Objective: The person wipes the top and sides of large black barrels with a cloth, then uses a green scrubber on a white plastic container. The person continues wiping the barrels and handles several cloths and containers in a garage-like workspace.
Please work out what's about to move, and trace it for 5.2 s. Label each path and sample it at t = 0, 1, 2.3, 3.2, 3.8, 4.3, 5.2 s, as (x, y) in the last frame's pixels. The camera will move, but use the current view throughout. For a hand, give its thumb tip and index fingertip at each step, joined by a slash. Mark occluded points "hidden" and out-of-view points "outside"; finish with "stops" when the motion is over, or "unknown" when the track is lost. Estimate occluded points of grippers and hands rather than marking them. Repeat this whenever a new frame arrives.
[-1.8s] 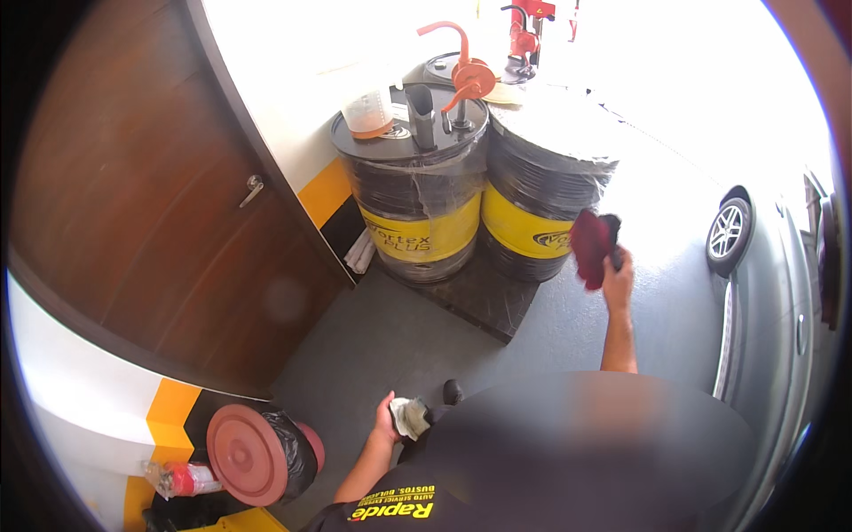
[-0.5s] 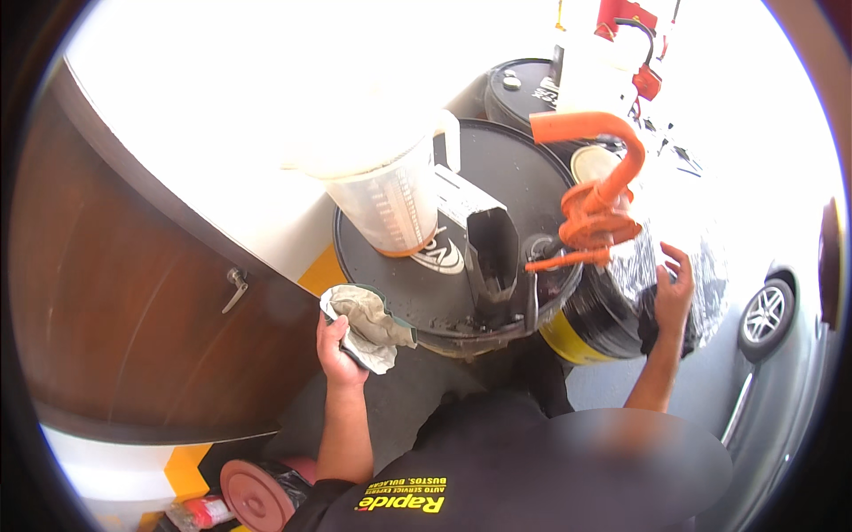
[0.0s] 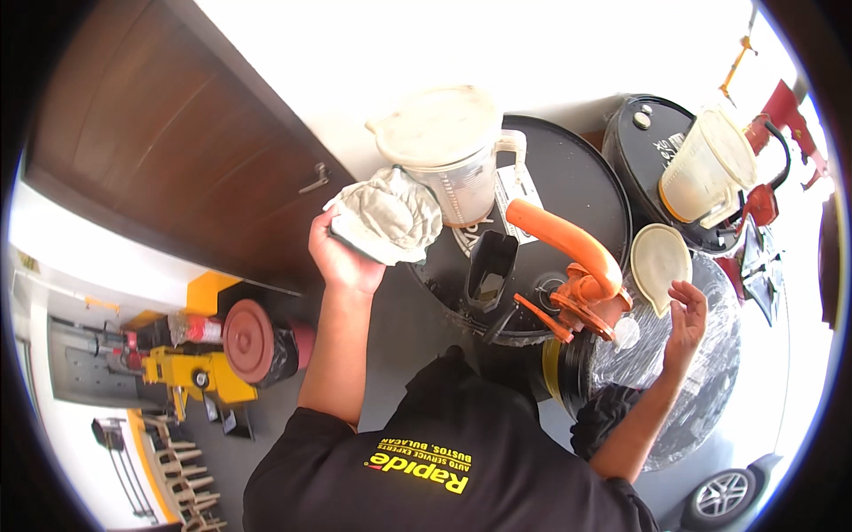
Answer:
green and white cloth: (387, 217) (441, 123) (421, 101) (446, 97) (442, 90) (586, 118) (516, 120)
white plastic pitcher with lid: (450, 153) (450, 153) (450, 163) (449, 160) (449, 161) (543, 184) (546, 169)
left hand: (328, 209)/(358, 181) (463, 152)/(486, 128) (458, 102)/(458, 93) (476, 95)/(470, 87) (479, 97)/(473, 82) (611, 145)/(619, 128) (521, 140)/(528, 120)
right hand: (676, 302)/(682, 284) (506, 120)/(502, 133) (493, 126)/(506, 135) (495, 128)/(510, 135) (499, 127)/(512, 133) (618, 164)/(619, 169) (608, 168)/(613, 180)

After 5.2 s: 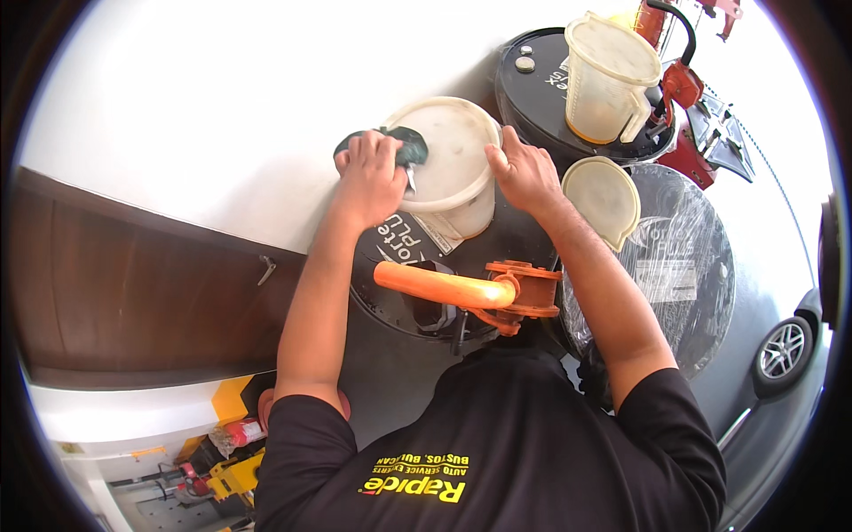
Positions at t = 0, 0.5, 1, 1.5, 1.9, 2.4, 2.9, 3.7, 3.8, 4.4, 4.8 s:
green and white cloth: (382, 149) (441, 119) (381, 146) (433, 98) (420, 101) (418, 101) (420, 99) (396, 185) (395, 185) (366, 158) (412, 175)
left hand: (395, 164)/(393, 141) (462, 131)/(469, 112) (385, 161)/(379, 143) (480, 125)/(483, 108) (457, 106)/(459, 98) (430, 102)/(434, 93) (427, 101)/(426, 89) (418, 196)/(413, 186) (420, 195)/(415, 185) (358, 144)/(355, 147) (405, 167)/(406, 154)
right hand: (487, 147)/(503, 151) (492, 141)/(507, 142) (482, 141)/(497, 145) (482, 143)/(496, 142) (480, 144)/(494, 145) (478, 144)/(494, 145) (478, 144)/(495, 146) (478, 143)/(496, 146) (478, 142)/(496, 146) (484, 140)/(497, 139) (492, 133)/(494, 127)

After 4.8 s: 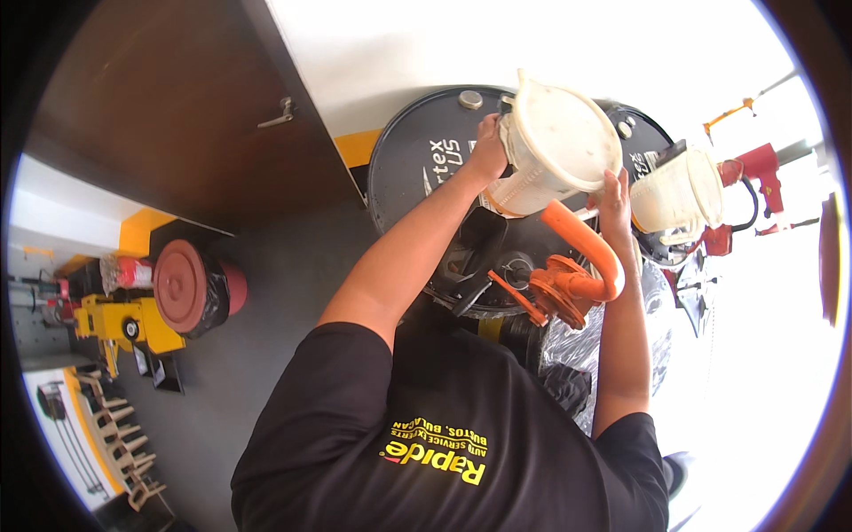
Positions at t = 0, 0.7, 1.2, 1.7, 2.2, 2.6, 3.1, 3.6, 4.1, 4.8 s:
green and white cloth: (505, 140) (500, 171) (530, 158) (529, 168) (520, 168) (467, 105) (609, 144) (583, 115) (585, 175) (591, 184)
white plastic pitcher with lid: (552, 146) (564, 135) (572, 135) (554, 135) (547, 131) (537, 135) (532, 138) (533, 140) (533, 131) (538, 135)
left hand: (508, 129)/(511, 120) (503, 177)/(500, 162) (530, 178)/(543, 173) (538, 192)/(547, 191) (527, 184)/(542, 184) (469, 115)/(477, 107) (593, 147)/(611, 131) (560, 102)/(548, 80) (552, 109)/(543, 82) (557, 110)/(547, 82)
right hand: (607, 167)/(601, 162) (623, 145)/(610, 153) (621, 152)/(613, 157) (603, 161)/(598, 162) (597, 161)/(594, 163) (592, 159)/(592, 164) (605, 159)/(614, 161) (586, 127)/(589, 111) (579, 180)/(594, 177) (573, 189)/(596, 178)

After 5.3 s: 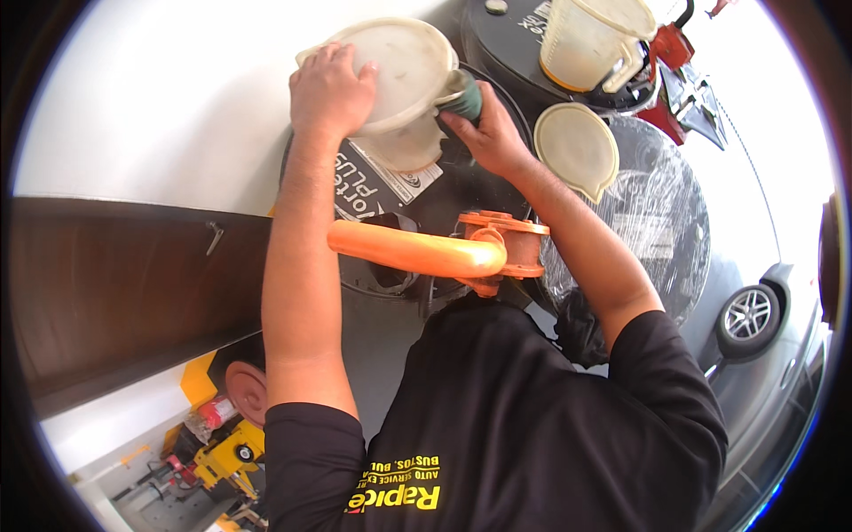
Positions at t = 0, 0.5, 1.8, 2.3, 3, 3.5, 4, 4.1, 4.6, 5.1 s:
green and white cloth: (461, 100) (486, 106) (523, 133) (718, 291) (683, 309) (628, 286) (650, 301) (663, 311) (662, 341) (656, 356)
white plastic pitcher with lid: (389, 90) (383, 105) (468, 50) (719, 198) (716, 252) stops
black cut-open plastic bottle: (389, 262) (389, 262) (389, 262) (389, 262) (389, 262) (389, 262) (355, 53) (476, 35) (667, 236) (654, 246)
left hand: (369, 65)/(346, 46) (346, 64)/(329, 53) (299, 12)/outside (253, 201)/(247, 183) (345, 244)/(329, 236) (341, 237)/(337, 243) outside/(262, 19) outside (682, 196)/(676, 186) (679, 227)/(677, 208)
right hand: (445, 125)/(462, 97) (470, 132)/(470, 91) (508, 135)/(495, 90) (710, 282)/(720, 262) (686, 308)/(701, 298) (635, 286)/(650, 260) (650, 305)/(670, 284) (660, 312)/(679, 294) (651, 340)/(669, 325) (663, 358)/(664, 333)

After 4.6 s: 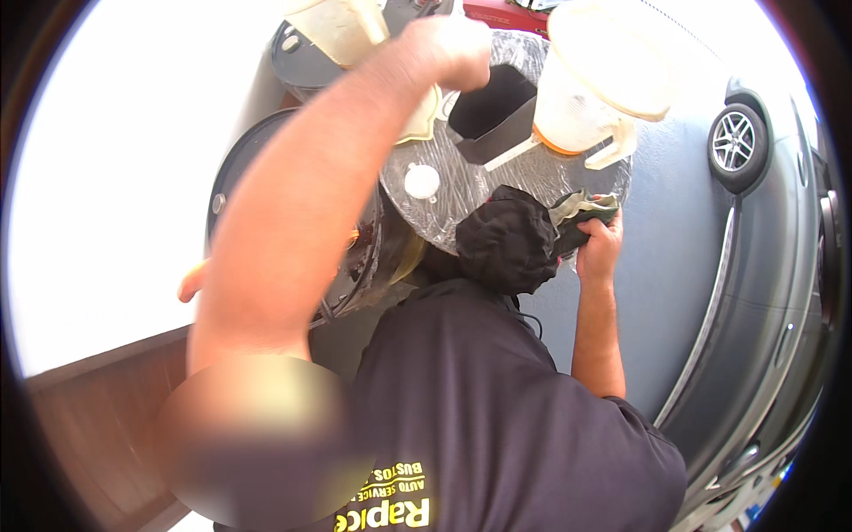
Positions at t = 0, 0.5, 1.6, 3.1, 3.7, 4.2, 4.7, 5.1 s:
green and white cloth: (582, 218) (591, 238) (583, 204) hidden hidden (576, 215) stops
red and black cloth: (507, 239) (507, 239) (421, 217) (549, 169) (303, 379) (236, 304) (262, 258) (260, 257)
black cut-open plastic bottle: (494, 114) (498, 134) (483, 142) stops
left hand: (461, 68)/(457, 65) (496, 97)/(485, 82) (406, 206)/(420, 183) (478, 278)/(467, 251) (267, 380)/(284, 353) (231, 315)/(231, 297) (265, 250)/(241, 254) (270, 253)/(247, 247)
right hand: (586, 224)/(597, 196) (623, 233)/(601, 207) (577, 200)/(596, 176) (551, 184)/(538, 151) (283, 369)/(280, 363) (336, 355)/(341, 348) (384, 281)/(427, 290) (425, 277)/(456, 284)

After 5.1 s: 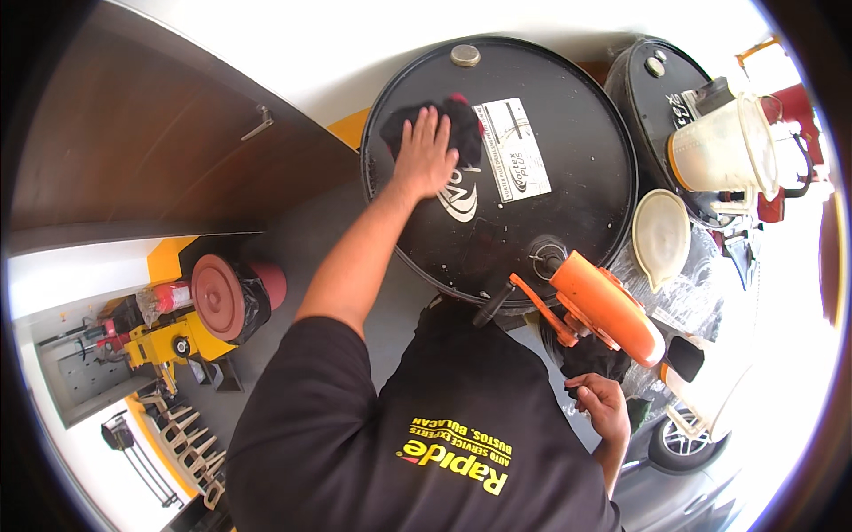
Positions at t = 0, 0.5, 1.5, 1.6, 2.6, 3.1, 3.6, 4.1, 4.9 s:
red and black cloth: (433, 136) (414, 113) (513, 132) (513, 133) (494, 141) (456, 126) (443, 181) (454, 149) (504, 82)
left hand: (455, 154)/(442, 118) (430, 122)/(409, 93) (526, 150)/(515, 115) (533, 161)/(525, 125) (498, 174)/(507, 137) (466, 155)/(471, 117) (440, 195)/(454, 167) (391, 122)/(404, 110) (445, 70)/(458, 60)
right hand: (580, 386)/(580, 405) (578, 385)/(575, 384) (574, 392)/(569, 407) (575, 390)/(570, 406) (507, 372)/(510, 369) (406, 293)/(425, 249) (411, 256)/(420, 235) (451, 153)/(460, 142) (507, 70)/(510, 68)

